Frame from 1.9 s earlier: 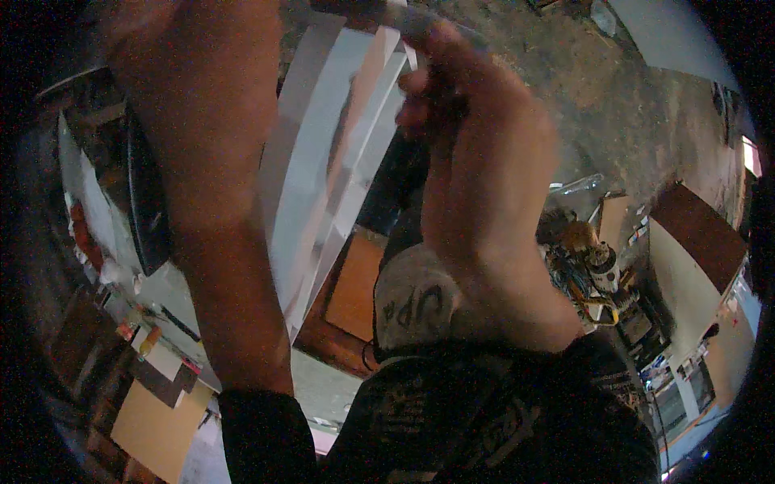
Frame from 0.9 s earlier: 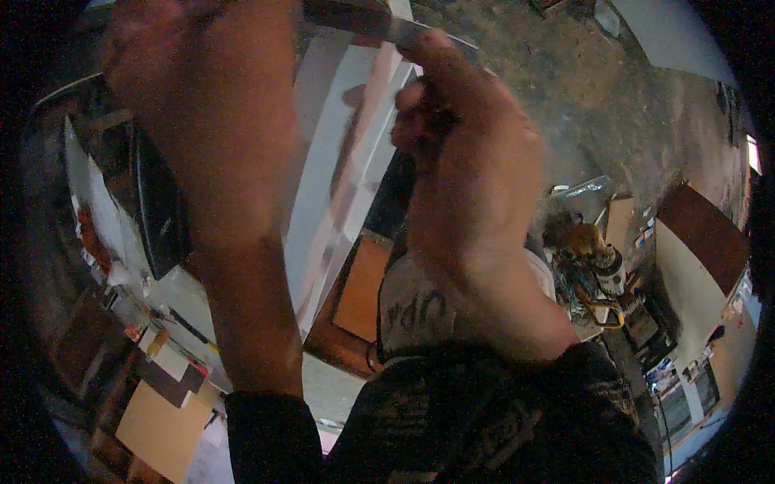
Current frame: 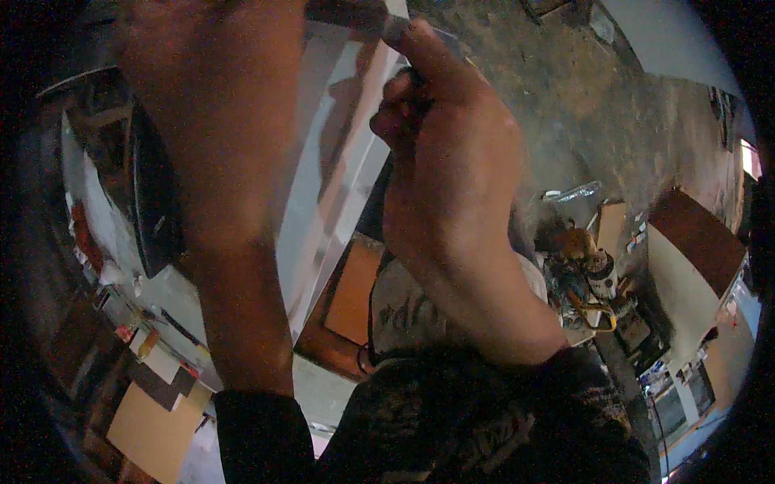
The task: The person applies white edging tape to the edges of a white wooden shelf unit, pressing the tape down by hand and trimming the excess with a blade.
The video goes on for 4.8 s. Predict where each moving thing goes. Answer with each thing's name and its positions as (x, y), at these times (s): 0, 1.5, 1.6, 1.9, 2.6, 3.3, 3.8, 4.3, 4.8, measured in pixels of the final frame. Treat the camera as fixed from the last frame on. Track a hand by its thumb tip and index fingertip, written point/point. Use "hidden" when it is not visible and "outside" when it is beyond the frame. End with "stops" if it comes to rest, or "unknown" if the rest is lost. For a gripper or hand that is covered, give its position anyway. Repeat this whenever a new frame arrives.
right hand: (429, 36)/(402, 53) (687, 342)/(691, 343) (686, 354)/(689, 354) (650, 426)/(648, 429) (462, 474)/(459, 476) (393, 450)/(387, 463) (386, 449)/(388, 460) outside (442, 450)/(429, 447)

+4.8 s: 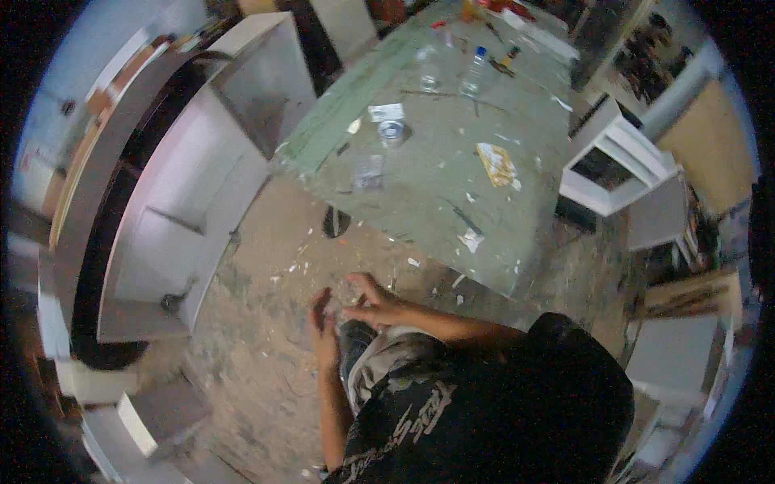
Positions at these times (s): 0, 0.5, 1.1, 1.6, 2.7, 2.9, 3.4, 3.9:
thin metal cutter blade: hidden hidden hidden hidden (668, 270) (670, 244) (671, 224) (674, 202)
left hand: (329, 306)/(322, 290) (441, 236)/(445, 219) (448, 229)/(458, 220) (496, 234)/(499, 217) (659, 255)/(663, 256) (663, 242)/(668, 239) (667, 223)/(668, 207) (665, 204)/(668, 199)
right hand: (350, 313)/(355, 281) (563, 221)/(576, 202) unknown

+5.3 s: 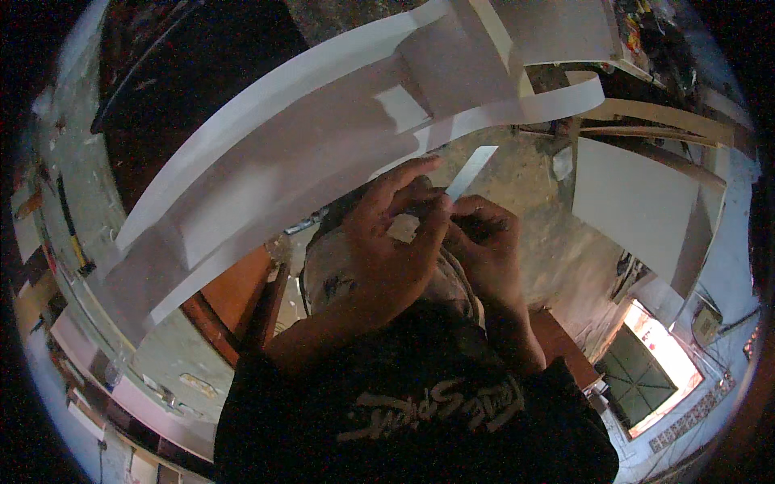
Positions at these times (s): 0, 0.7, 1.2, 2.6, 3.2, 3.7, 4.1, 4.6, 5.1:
thin metal cutter blade: (466, 177) (482, 176) (471, 155) (492, 154) (485, 134) (488, 156) (488, 157) (488, 158) (503, 164)
white edging tape strip: (559, 103) (577, 149) (350, 121) (326, 144) (305, 152) (288, 169) (305, 156) (364, 171) (354, 160)
left hand: (445, 203)/(432, 160) (584, 122)/(596, 41) (447, 128)/(416, 56) (407, 183)/(375, 94) (400, 189)/(371, 109) (395, 193)/(375, 116) (411, 188)/(375, 135) (421, 167)/(392, 125) (415, 174)/(374, 122)
right hand: (433, 226)/(438, 210) (481, 201)/(483, 196) (482, 182)/(477, 181) (498, 173)/(494, 166) (494, 155)/(491, 149) (498, 173)/(494, 167) (492, 170)/(492, 163) (500, 169)/(499, 159) (513, 182)/(516, 170)

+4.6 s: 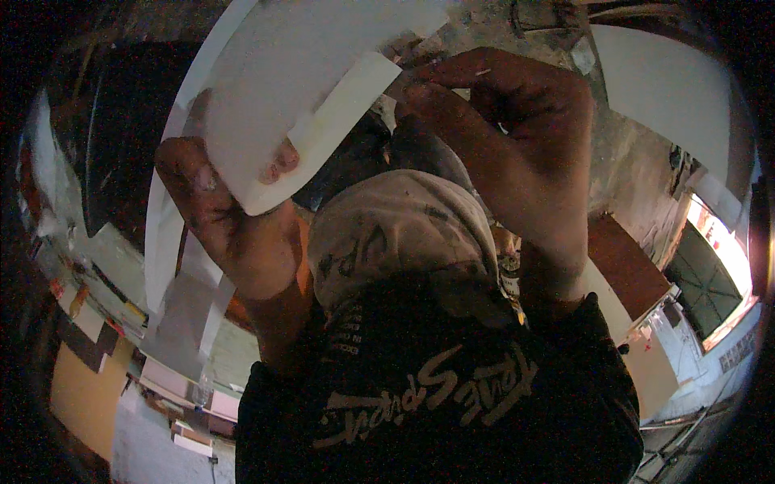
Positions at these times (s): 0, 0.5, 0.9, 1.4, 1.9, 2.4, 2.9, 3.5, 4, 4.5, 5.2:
thin metal cutter blade: (400, 87) (413, 90) (409, 79) (559, 48) (525, 102) (521, 141) (552, 100) (258, 359) (236, 359) (240, 343) hidden
white edging tape strip: (252, 181) (238, 178) (221, 171) (142, 198) (156, 182) (202, 49) (83, 305) (268, 458) (252, 431) (241, 415) (399, 321)
left hand: (275, 163)/(219, 139) (280, 171)/(200, 150) (265, 150)/(194, 163) (170, 204)/(143, 162) (225, 265)/(143, 193) (350, 46)/(159, 37) (170, 347)/(103, 305) (301, 460)/(271, 450) (285, 441)/(257, 429) (269, 430)/(245, 412) (415, 344)/(382, 323)
right hand: (423, 96)/(419, 81) (442, 109)/(439, 89) (457, 83)/(447, 65) (604, 98)/(595, 90) (546, 142)/(543, 142) (535, 175)/(531, 172) (576, 139)/(571, 136) (307, 370)/(285, 352) (246, 357)/(236, 351) (244, 339)/(236, 334) (401, 319)/(392, 296)

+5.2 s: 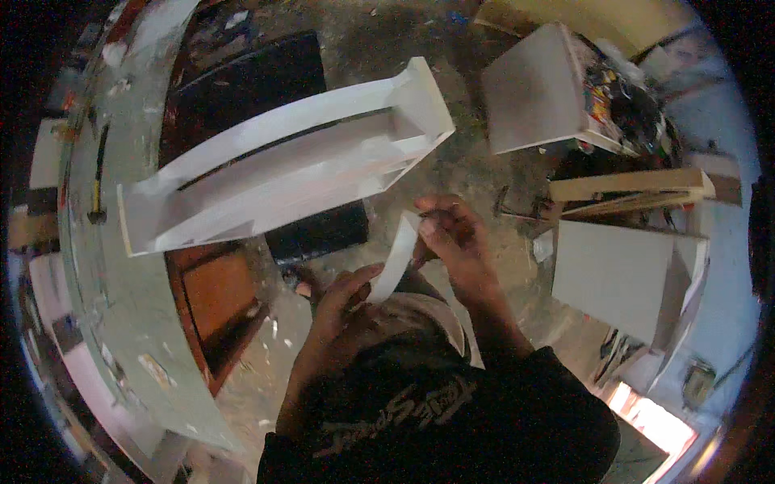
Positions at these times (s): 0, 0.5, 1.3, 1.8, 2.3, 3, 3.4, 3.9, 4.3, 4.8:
white edging tape strip: (397, 258) (481, 200) (519, 134) (502, 101) (508, 107) (516, 116) (497, 122) (469, 99) stops
left hand: (376, 315)/(373, 271) (462, 258)/(456, 212) (464, 177)/(445, 175) (451, 157)/(440, 145) (455, 162)/(445, 152) (468, 165)/(420, 171) (524, 141)/(494, 139) (497, 151)/(468, 143) (495, 148)/(466, 147) (497, 148)/(471, 155)
right hand: (422, 224)/(417, 220) (492, 160)/(495, 152) (504, 88)/(502, 85) (494, 89)/(484, 80) (486, 87)/(470, 82) (509, 89)/(495, 84) (483, 91)/(482, 86) (455, 64)/(456, 55) (448, 59)/(446, 45) (451, 62)/(444, 50)

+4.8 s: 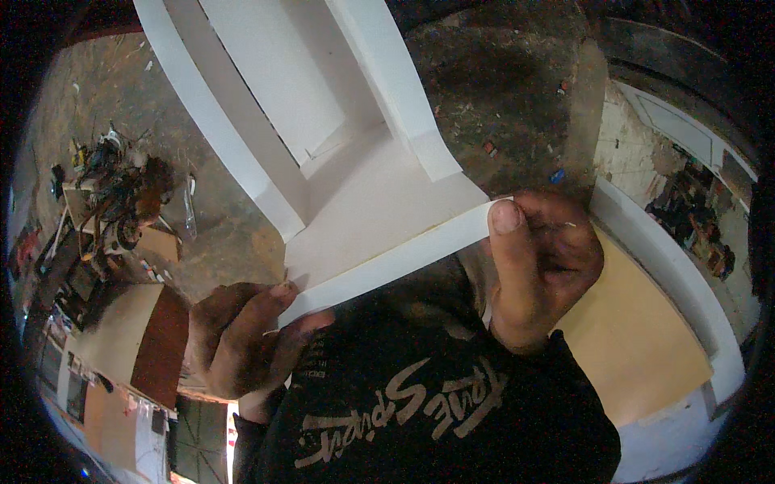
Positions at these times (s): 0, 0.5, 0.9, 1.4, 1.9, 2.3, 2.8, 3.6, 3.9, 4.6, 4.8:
white edging tape strip: (394, 263) (387, 272) (385, 268) (404, 257) (403, 255) (386, 264) (402, 264) (386, 219) (384, 206) (390, 206) (380, 210)
left hand: (321, 312)/(274, 289) (335, 319)/(288, 293) (324, 306)/(284, 283) (336, 294)/(321, 264) (360, 292)/(363, 274) (315, 288)/(297, 282) (326, 280)/(312, 277) (304, 246)/(293, 241) (294, 242)/(284, 239) (306, 262)/(286, 234) (288, 253)/(256, 217)
right hand: (481, 218)/(510, 206) (486, 223)/(505, 202) (477, 205)/(488, 180) (488, 214)/(497, 181) (435, 258)/(427, 234) (434, 230)/(435, 210) (461, 211)/(490, 193) (466, 166)/(471, 153) (464, 160)/(469, 141) (476, 150)/(489, 119) (480, 159)/(490, 129)

